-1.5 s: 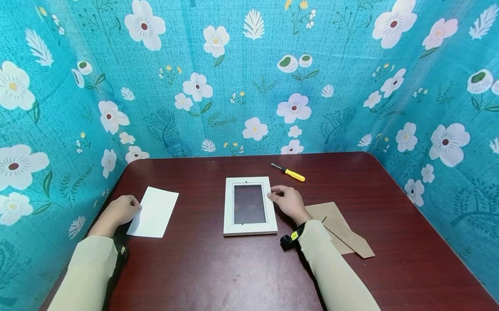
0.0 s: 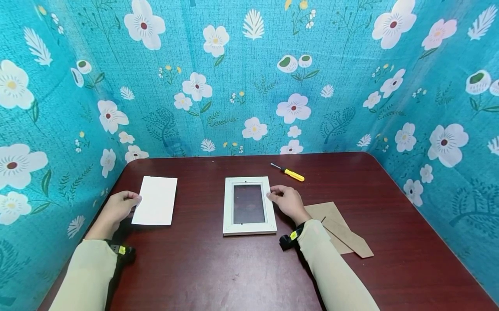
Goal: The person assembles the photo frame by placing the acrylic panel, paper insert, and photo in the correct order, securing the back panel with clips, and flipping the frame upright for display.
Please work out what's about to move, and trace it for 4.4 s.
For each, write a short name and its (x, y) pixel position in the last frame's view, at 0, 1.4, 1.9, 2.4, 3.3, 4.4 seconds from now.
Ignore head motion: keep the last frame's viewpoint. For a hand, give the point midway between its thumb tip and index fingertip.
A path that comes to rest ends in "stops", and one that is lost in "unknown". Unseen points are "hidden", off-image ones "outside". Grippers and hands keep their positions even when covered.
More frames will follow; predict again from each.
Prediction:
white rectangular paper sheet: (155, 200) (166, 197) (172, 197) (177, 198) (186, 194) (196, 194)
left hand: (143, 197) (155, 195) (161, 194) (166, 194) (174, 191) (186, 192)

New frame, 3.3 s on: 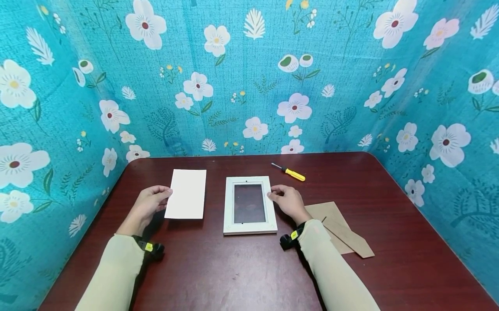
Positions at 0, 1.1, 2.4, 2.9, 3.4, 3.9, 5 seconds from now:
white rectangular paper sheet: (186, 194) (197, 193) (217, 198) (223, 198) (230, 199) (235, 196) (244, 199)
left hand: (175, 191) (187, 191) (206, 194) (212, 194) (220, 194) (225, 191) (234, 192)

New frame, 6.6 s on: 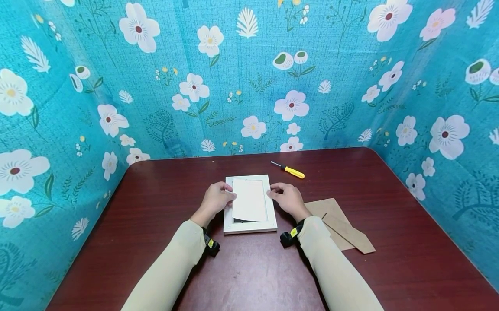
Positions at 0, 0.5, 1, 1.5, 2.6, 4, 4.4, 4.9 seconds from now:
left hand: (238, 194) (237, 194) (238, 196) (237, 195) (233, 189) (228, 182) stops

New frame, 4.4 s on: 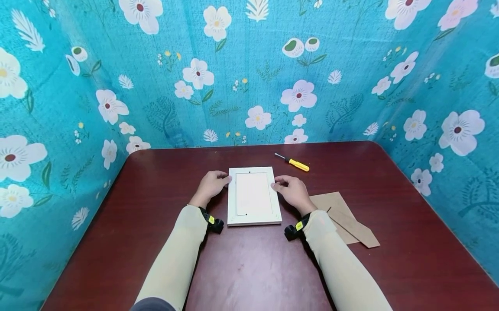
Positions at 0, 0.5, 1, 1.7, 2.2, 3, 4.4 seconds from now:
right hand: (278, 182) (278, 182) (278, 180) (280, 178) (290, 179) (309, 187) (333, 203)

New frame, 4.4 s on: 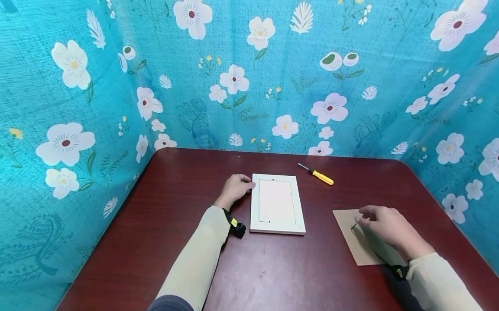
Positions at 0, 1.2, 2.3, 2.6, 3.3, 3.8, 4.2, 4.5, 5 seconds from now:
right hand: (361, 218) (367, 235) (367, 235) (367, 231) (371, 212) (370, 218) (368, 221) (368, 221) (370, 217)

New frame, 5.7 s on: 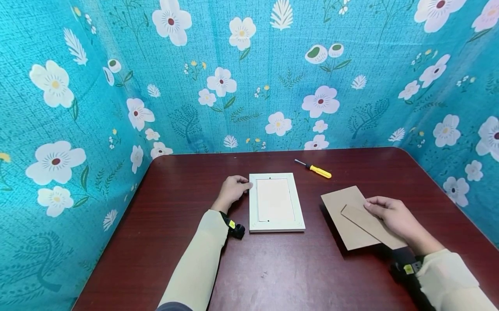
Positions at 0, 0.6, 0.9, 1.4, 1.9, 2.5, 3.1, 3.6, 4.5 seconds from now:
brown back panel with stand: (352, 218) (351, 210) (347, 207) (343, 204) (337, 201) (326, 198) (312, 194) (305, 193) (292, 193)
right hand: (369, 202) (369, 194) (366, 193) (361, 191) (356, 189) (345, 187) (331, 183) (322, 183) (309, 184)

